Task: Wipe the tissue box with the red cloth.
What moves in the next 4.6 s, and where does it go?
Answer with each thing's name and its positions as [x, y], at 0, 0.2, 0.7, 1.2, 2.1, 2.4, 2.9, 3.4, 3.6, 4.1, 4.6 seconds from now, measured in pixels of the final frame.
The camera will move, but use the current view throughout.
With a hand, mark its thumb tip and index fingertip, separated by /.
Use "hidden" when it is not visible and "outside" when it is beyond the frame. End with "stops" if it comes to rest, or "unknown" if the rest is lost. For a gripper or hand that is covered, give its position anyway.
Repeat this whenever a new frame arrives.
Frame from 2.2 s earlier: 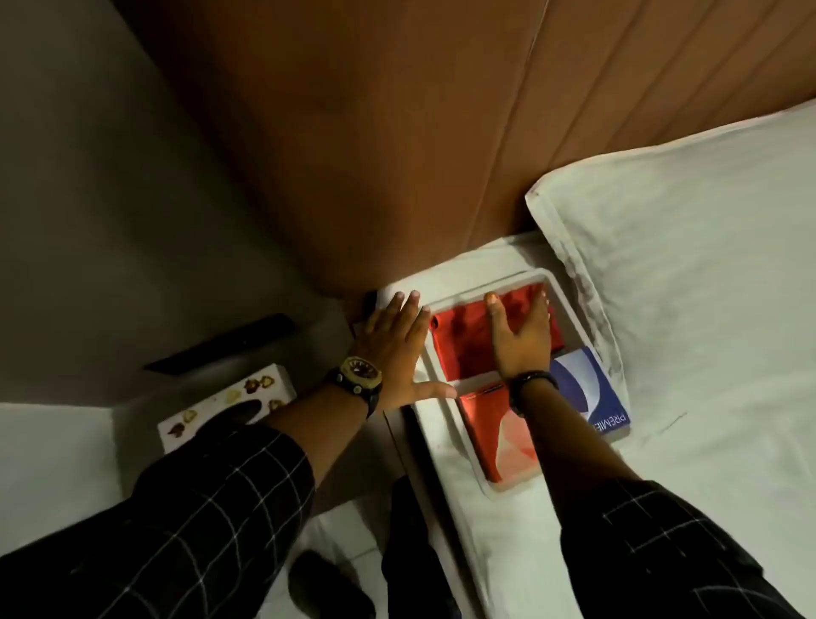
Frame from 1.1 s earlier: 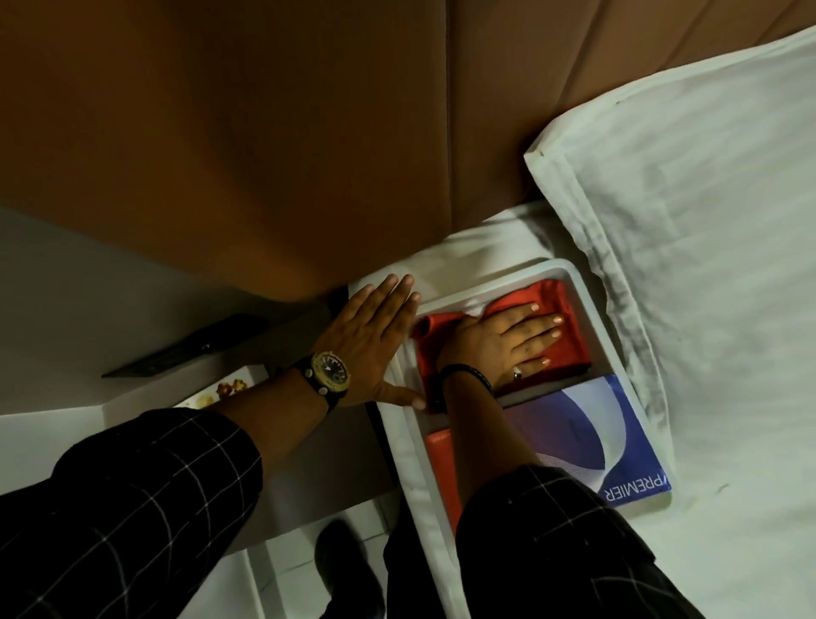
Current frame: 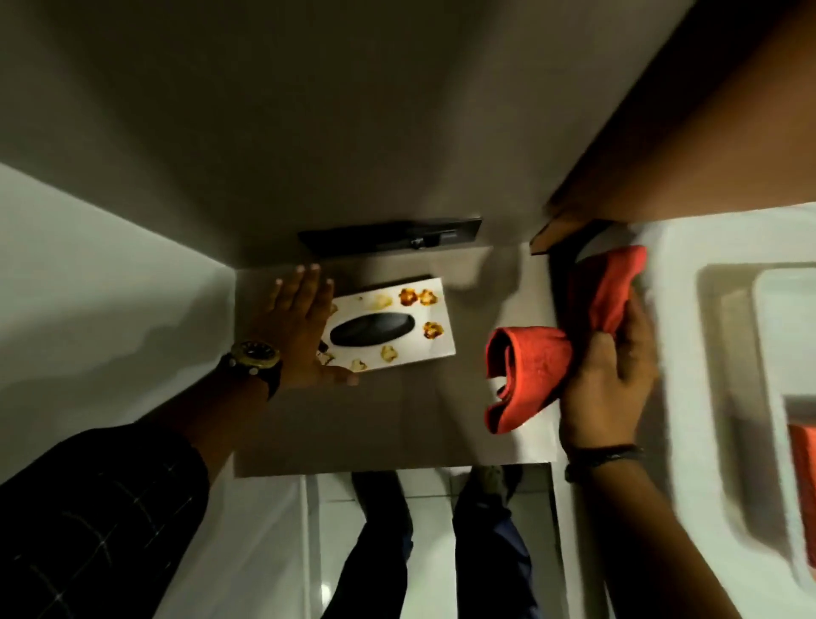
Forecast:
red cloth: [561, 345] [464, 336] [418, 313] [407, 315] [405, 336] [426, 323] [411, 330] [415, 326] [404, 328] [411, 326] [431, 322]
left hand: [356, 375]/[326, 275] [355, 377]/[337, 281] [346, 376]/[330, 285] [347, 377]/[330, 285] [354, 379]/[342, 283] stops
right hand: [596, 334]/[620, 285] [476, 323]/[498, 272] [394, 314]/[418, 280] [369, 323]/[383, 286] [382, 349]/[392, 313] [413, 317]/[441, 287] [386, 340]/[390, 302] [378, 324]/[392, 287] [371, 340]/[377, 300] [380, 324]/[396, 286] [418, 310]/[444, 278]

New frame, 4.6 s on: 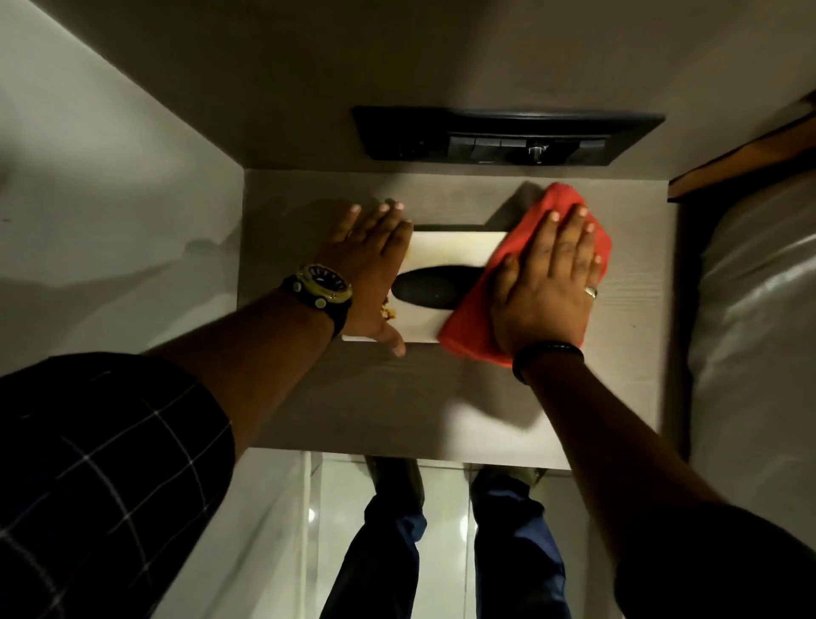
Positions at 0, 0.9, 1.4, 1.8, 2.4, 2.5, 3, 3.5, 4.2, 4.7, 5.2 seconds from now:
red cloth: [530, 278] [531, 285] [485, 281] [523, 285] [479, 289] [489, 289] [385, 277] [369, 280] [368, 277] [378, 269] [456, 277]
left hand: [408, 348]/[408, 211] [407, 349]/[407, 211] [408, 348]/[409, 210] [406, 348]/[409, 213] [470, 345]/[438, 192] [533, 332]/[502, 216] [431, 299]/[419, 233] [405, 290]/[381, 226] [407, 292]/[393, 230] [410, 233]/[378, 189] [509, 287]/[501, 226]
right hand: [513, 258]/[556, 216] [503, 288]/[542, 234] [432, 285]/[456, 229] [481, 274]/[522, 229] [568, 238]/[617, 205] [573, 235]/[620, 205] [574, 242]/[617, 216] [556, 239]/[598, 210] [564, 237]/[600, 211] stops

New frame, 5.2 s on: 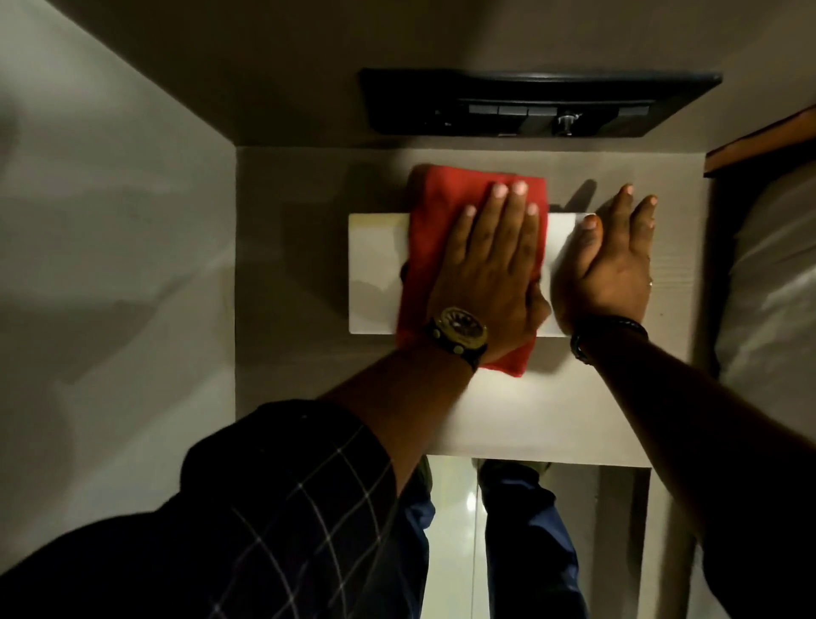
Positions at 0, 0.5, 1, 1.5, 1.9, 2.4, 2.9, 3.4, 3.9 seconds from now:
red cloth: [474, 265] [382, 267] [409, 259] [380, 264] [419, 265] [394, 269] [378, 268] [455, 267] [389, 267]
left hand: [534, 276]/[525, 209] [422, 260]/[415, 195] [469, 248]/[457, 184] [424, 263]/[420, 196] [476, 272]/[458, 194] [449, 272]/[436, 202] [413, 266]/[381, 193] [536, 276]/[513, 198] [446, 276]/[428, 210]

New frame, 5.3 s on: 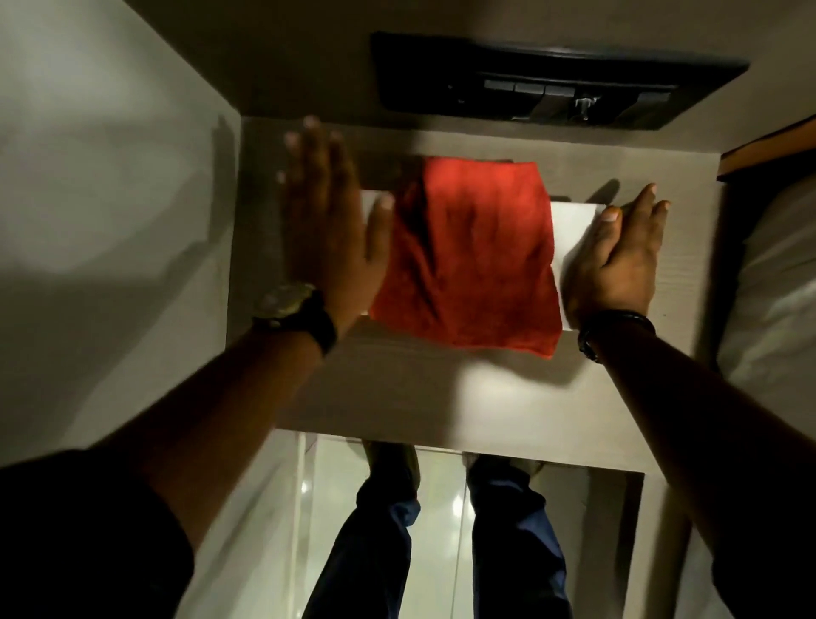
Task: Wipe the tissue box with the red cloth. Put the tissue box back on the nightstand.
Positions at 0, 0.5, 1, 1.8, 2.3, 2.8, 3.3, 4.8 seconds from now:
red cloth: [472, 255] [475, 250] [562, 257] [557, 253] [465, 246] [536, 257] [504, 259] outside
left hand: [383, 197]/[333, 142] [384, 216]/[374, 166] [383, 217]/[371, 165] [421, 233]/[387, 168] [419, 232]/[385, 167] [418, 231]/[387, 168] [416, 234]/[385, 167] outside
right hand: [613, 213]/[654, 188] [407, 251]/[448, 185] [566, 260]/[602, 198] [578, 238]/[607, 180] [437, 233]/[472, 165] [538, 242]/[598, 188] [493, 258]/[524, 178] outside

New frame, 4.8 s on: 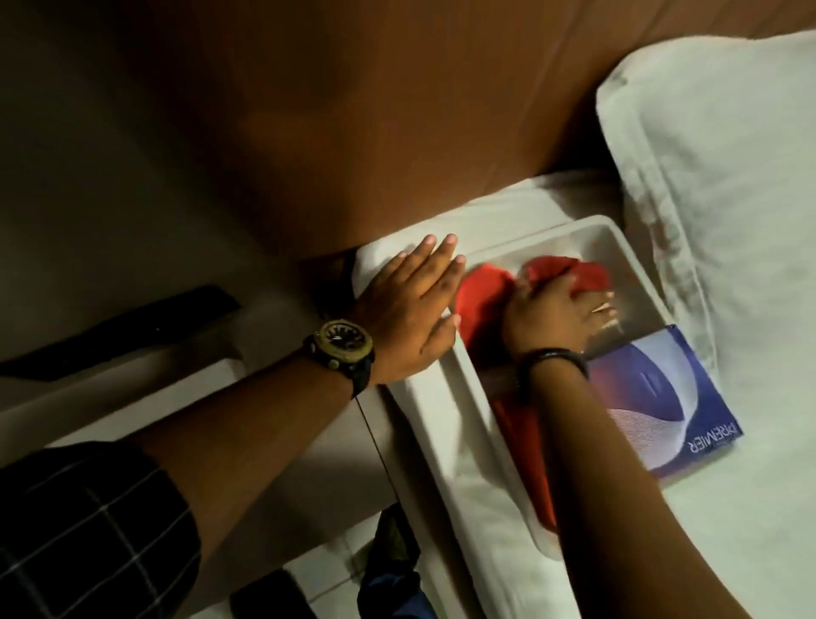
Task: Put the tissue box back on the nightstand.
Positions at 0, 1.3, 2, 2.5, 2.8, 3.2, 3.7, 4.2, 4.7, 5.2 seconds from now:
white tissue box cover: [159, 402] [165, 435] [185, 426] [184, 419] [186, 414] [176, 414] [176, 415] [151, 444] [197, 533] [195, 534]
left hand: [452, 314]/[457, 256] [112, 445]/[74, 419] [69, 470]/[81, 486] [67, 451]/[80, 461] [66, 445]/[82, 445] [59, 447]/[75, 448] [61, 448]/[81, 451] [33, 482]/[51, 482] [96, 571]/[102, 579] [99, 569]/[107, 576]
right hand: [535, 281]/[592, 273] [239, 364]/[241, 352] [233, 380]/[249, 404] [233, 385]/[254, 400] [232, 380]/[253, 397] [231, 375]/[252, 399] [235, 379]/[257, 385] [219, 410]/[240, 420] [267, 487]/[275, 491] [264, 488]/[280, 490]

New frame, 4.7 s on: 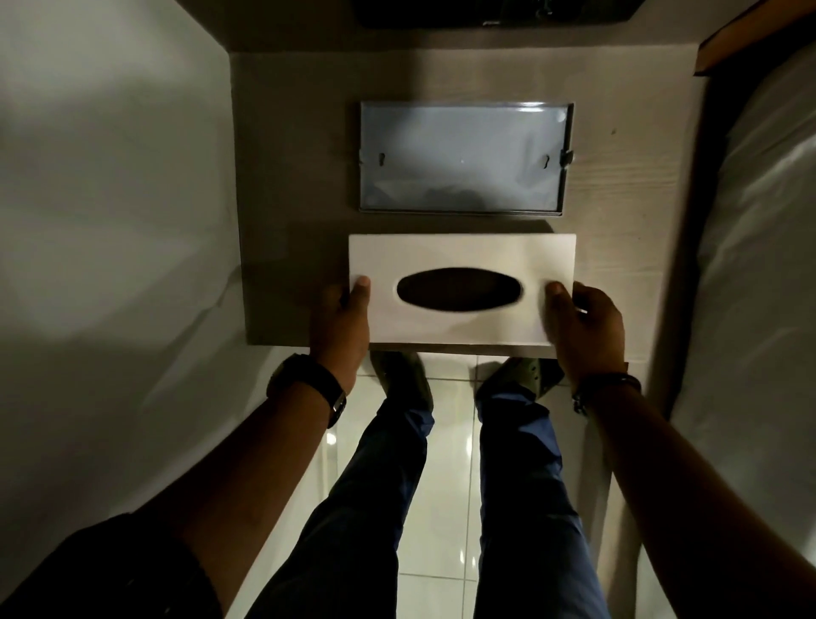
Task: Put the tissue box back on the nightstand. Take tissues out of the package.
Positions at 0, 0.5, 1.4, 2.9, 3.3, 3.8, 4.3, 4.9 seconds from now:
white tissue box cover: [460, 290] [452, 289] [492, 302] stops
left hand: [364, 275]/[360, 284] [359, 274]/[355, 283] outside outside unknown
right hand: [553, 282]/[550, 289] [543, 281]/[538, 290] outside unknown

